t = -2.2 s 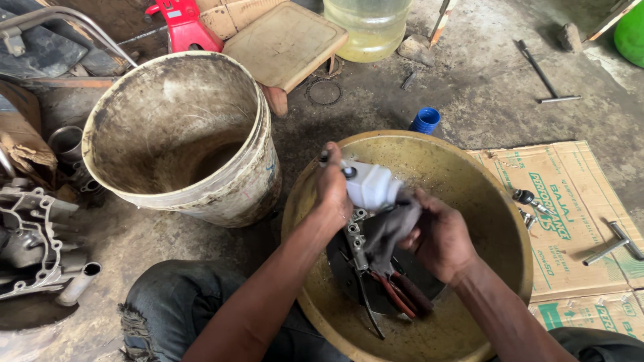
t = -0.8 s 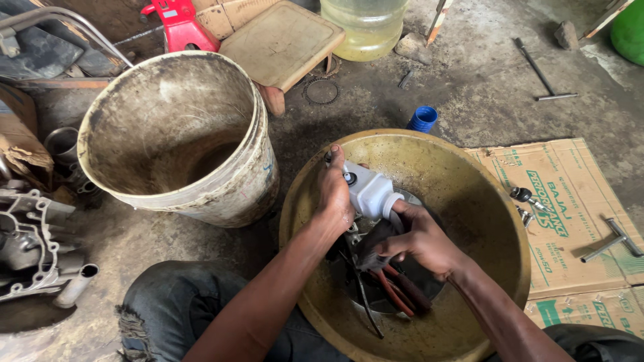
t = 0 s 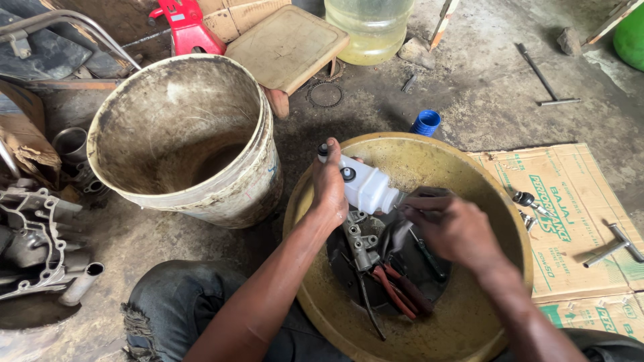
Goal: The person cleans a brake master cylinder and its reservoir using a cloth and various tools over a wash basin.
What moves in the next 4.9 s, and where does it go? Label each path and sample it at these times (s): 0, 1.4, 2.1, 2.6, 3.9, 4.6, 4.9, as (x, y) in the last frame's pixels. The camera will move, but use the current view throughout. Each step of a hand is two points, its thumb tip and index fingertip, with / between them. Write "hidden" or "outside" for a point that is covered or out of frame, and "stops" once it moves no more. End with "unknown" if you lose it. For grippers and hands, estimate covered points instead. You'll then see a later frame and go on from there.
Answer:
white plastic brake fluid reservoir: (364, 186) (372, 195) (373, 194) (376, 196) (373, 204) (368, 206) (373, 203)
left hand: (331, 141)/(341, 149) (337, 152)/(353, 157) (338, 149)/(356, 162) (340, 151)/(354, 160) (342, 156)/(358, 163) (344, 151)/(353, 170) (347, 153)/(360, 173)
right hand: (413, 220)/(410, 210) (418, 219)/(406, 182) (414, 235)/(400, 173) (411, 226)/(398, 180) (385, 252)/(379, 176) (396, 260)/(371, 189) (383, 255)/(380, 175)

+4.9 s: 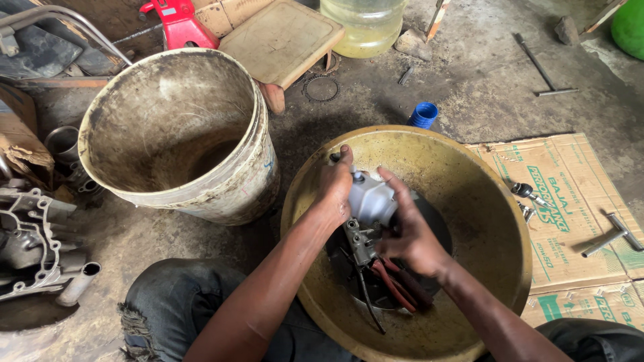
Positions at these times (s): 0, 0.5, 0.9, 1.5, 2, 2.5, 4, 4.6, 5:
white plastic brake fluid reservoir: (369, 199) (367, 200) (382, 182) (376, 183) (374, 182) (384, 183) (379, 181) stops
dark grey cleaning cloth: (388, 233) (385, 247) (386, 219) (386, 231) (384, 229) (390, 219) (387, 222) (382, 224) (381, 224)
left hand: (342, 150)/(356, 170) (348, 147)/(359, 166) (374, 154)/(388, 167) (363, 159)/(375, 173) (364, 163)/(374, 180) (377, 164)/(374, 163) (366, 152)/(381, 157) (363, 145)/(374, 151) (365, 146)/(379, 151)
right hand: (379, 251)/(375, 170) (400, 258)/(360, 204) (385, 208)/(410, 158) (387, 223)/(410, 152) (387, 230)/(381, 174) (380, 228)/(407, 156) (384, 219)/(420, 155) (408, 207)/(416, 164) (405, 215)/(416, 161)

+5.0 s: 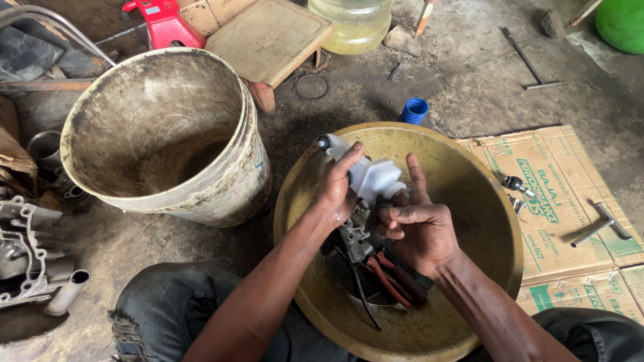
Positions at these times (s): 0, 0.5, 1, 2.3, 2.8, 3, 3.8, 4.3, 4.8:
white plastic brake fluid reservoir: (372, 178) (371, 179) (374, 183) (353, 169) (362, 177) (362, 175) (373, 183) (370, 186) (368, 183)
dark grey cleaning cloth: (375, 223) (374, 222) (377, 226) (384, 213) (385, 220) (377, 217) (383, 228) hidden hidden
left hand: (357, 145)/(372, 150) (356, 149)/(365, 150) (356, 150)/(369, 153) (331, 141)/(343, 146) (345, 148)/(347, 152) (342, 148)/(347, 151) (355, 153)/(362, 161) (354, 153)/(362, 157) (348, 152)/(363, 161)
right hand: (399, 214)/(409, 159) (394, 212)/(402, 160) (423, 201)/(397, 161) (399, 191)/(394, 194) (398, 186)/(392, 197) (407, 186)/(408, 199) (400, 214)/(418, 213) (377, 231)/(376, 212) (394, 220)/(400, 201)

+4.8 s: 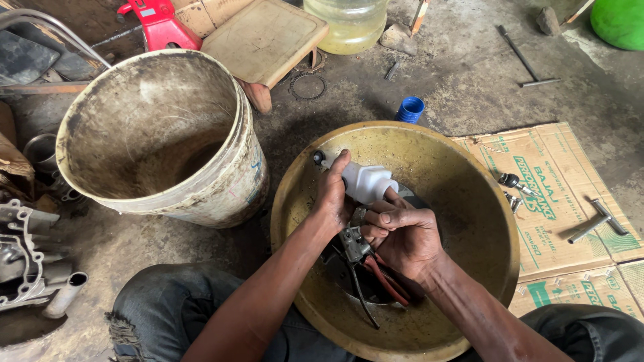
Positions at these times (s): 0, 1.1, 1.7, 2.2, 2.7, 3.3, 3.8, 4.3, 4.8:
white plastic brake fluid reservoir: (364, 182) (345, 179) (340, 185) (350, 174) (344, 179) (354, 183) (351, 176) (352, 180) (360, 180)
dark grey cleaning cloth: hidden (385, 213) (388, 220) (376, 222) (396, 215) (361, 220) (359, 217) (368, 214) (375, 219)
left hand: (344, 151)/(360, 160) (321, 143)/(344, 149) (327, 148)/(355, 158) (322, 151)/(335, 151) (314, 151)/(338, 151) (328, 161)/(345, 160) (320, 155)/(335, 154) (324, 156)/(341, 159) (334, 151)/(350, 155)
right hand: (390, 219)/(396, 200) (399, 212)/(391, 201) (400, 197)/(396, 199) (381, 203)/(371, 200) (410, 179)/(400, 185) (376, 196)/(392, 189) (383, 199)/(384, 186) (371, 215)/(372, 207) (387, 203)/(383, 198)

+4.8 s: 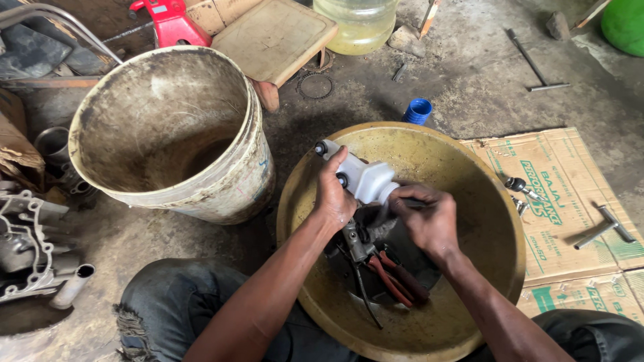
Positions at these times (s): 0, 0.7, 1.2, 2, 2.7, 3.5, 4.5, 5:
white plastic brake fluid reservoir: (366, 180) (374, 191) (364, 189) (374, 184) (376, 191) (380, 190) (340, 169) (358, 175)
dark grey cleaning cloth: (380, 219) (375, 237) (374, 237) (373, 255) (372, 258) (381, 260) (395, 209) (373, 212)
left hand: (341, 151)/(357, 155) (363, 159)/(373, 165) (348, 155)/(359, 161) (361, 151)/(369, 156) (363, 158)/(373, 162) (375, 160)/(381, 161) (325, 141)/(345, 145) (333, 148)/(357, 158)
right hand: (394, 204)/(389, 198) (372, 249)/(371, 222) (370, 253)/(366, 218) (375, 240)/(379, 210) (359, 250)/(373, 211) (367, 245)/(380, 209) (407, 187)/(394, 197) (368, 211)/(367, 213)

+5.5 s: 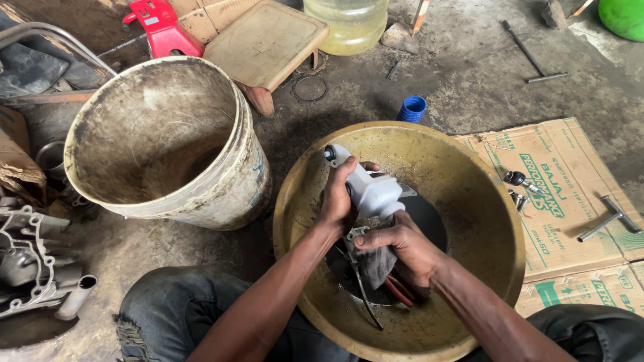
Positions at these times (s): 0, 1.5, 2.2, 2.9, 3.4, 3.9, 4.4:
white plastic brake fluid reservoir: (371, 191) (354, 165) (371, 195) (373, 194) (340, 171) (350, 172) (365, 185)
dark grey cleaning cloth: (375, 257) (411, 200) (380, 241) (378, 264) (378, 209) (405, 202) (387, 225)
left hand: (350, 163)/(375, 169) (322, 134)/(351, 139) (376, 164)/(367, 168) (378, 181)/(373, 161) (328, 148)/(340, 143) (330, 141)/(350, 148) (370, 168)/(365, 153)
right hand: (360, 241)/(370, 222) (405, 191)/(406, 189) (381, 235)/(400, 246) (362, 245)/(379, 229) (388, 225)/(377, 209) (395, 213)/(391, 192) (378, 222)/(387, 221)

